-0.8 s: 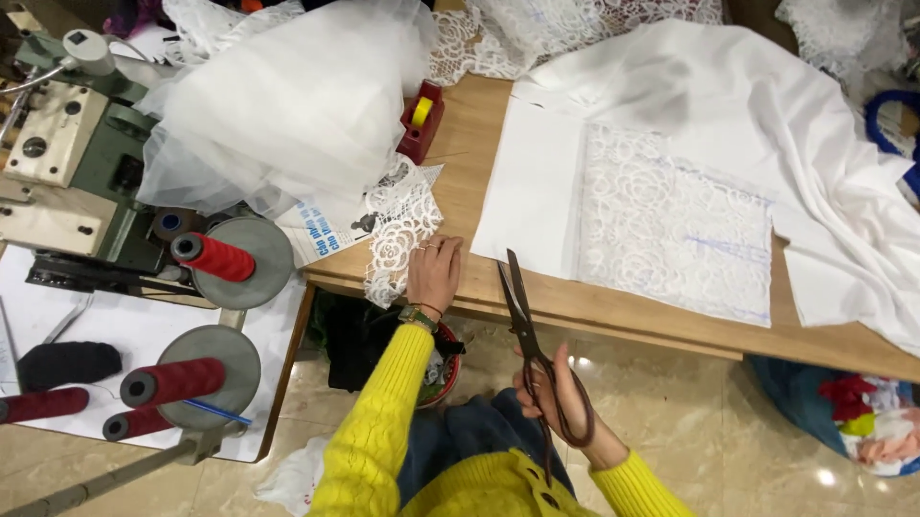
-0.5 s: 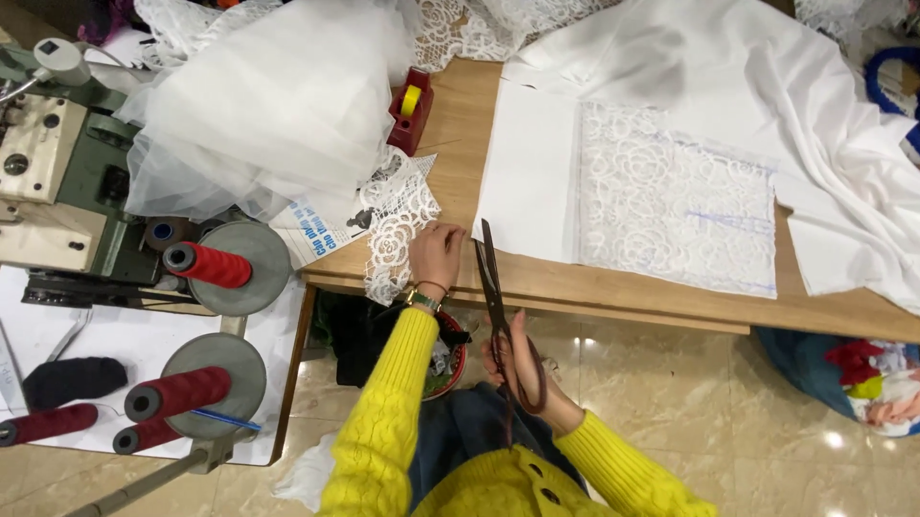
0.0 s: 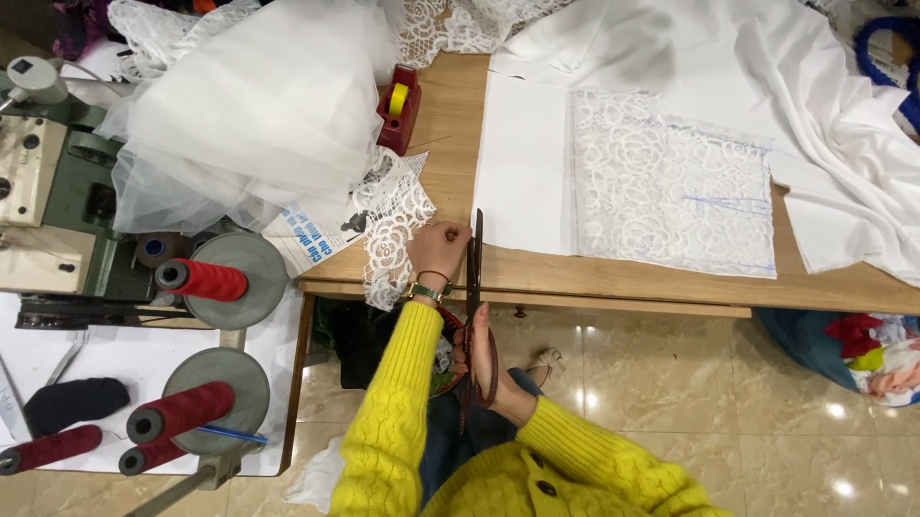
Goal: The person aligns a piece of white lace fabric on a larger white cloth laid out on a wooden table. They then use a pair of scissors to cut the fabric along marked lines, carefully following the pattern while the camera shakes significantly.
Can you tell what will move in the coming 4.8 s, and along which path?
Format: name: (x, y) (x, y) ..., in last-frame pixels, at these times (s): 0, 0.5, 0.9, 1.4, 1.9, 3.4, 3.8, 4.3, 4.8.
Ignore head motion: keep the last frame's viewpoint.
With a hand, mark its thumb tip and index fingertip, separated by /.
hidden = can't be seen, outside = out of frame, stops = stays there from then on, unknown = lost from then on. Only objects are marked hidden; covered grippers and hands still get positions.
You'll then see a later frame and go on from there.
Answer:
large tailor's scissors: (474, 304) (473, 299) (468, 297) (470, 299) (472, 281) (488, 245) (487, 241) (488, 230) (492, 209)
thin white fabric strip: hidden hidden hidden hidden hidden (476, 214) (471, 206) (472, 200) (475, 192)
right hand: (486, 310)/(453, 340) (483, 313)/(463, 329) (475, 303)/(464, 324) (479, 302)/(460, 320) (483, 274)/(462, 304) (500, 221)/(465, 255) (503, 219)/(465, 250) (499, 208)/(469, 241) (503, 188)/(471, 222)

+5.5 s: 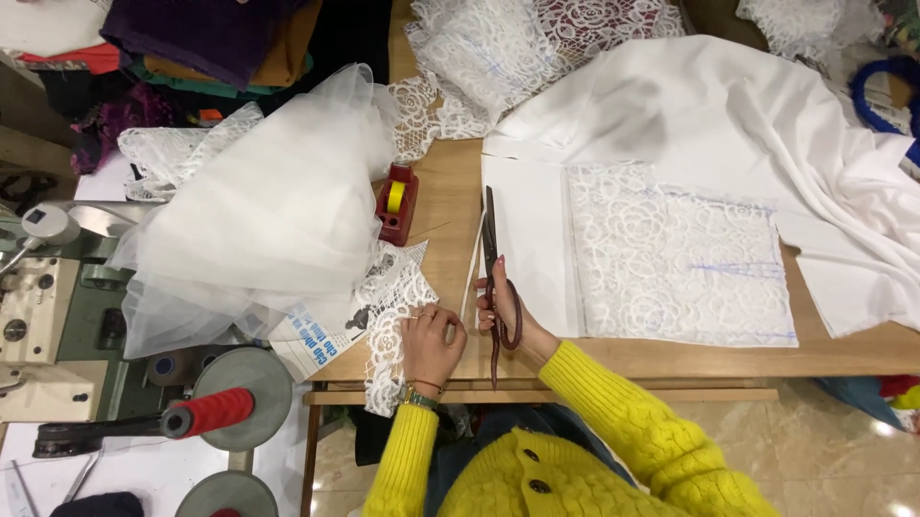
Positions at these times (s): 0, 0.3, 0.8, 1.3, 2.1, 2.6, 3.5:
large tailor's scissors: (492, 267) (493, 263) (495, 251) (494, 235) (491, 224) (491, 220) (649, 339)
thin white fabric strip: (473, 263) (473, 257) (473, 251) (474, 248) (472, 249) (470, 253) (460, 326)
left hand: (458, 325)/(455, 326) (458, 325)/(455, 325) (457, 325)/(454, 325) (458, 325)/(455, 325) (458, 325)/(456, 325) (457, 325)/(455, 326) (447, 419)/(447, 424)
right hand: (499, 254)/(474, 287) (498, 252)/(477, 284) (498, 237)/(480, 270) (495, 221)/(475, 255) (492, 209)/(474, 244) (493, 205)/(474, 238) (660, 354)/(621, 346)

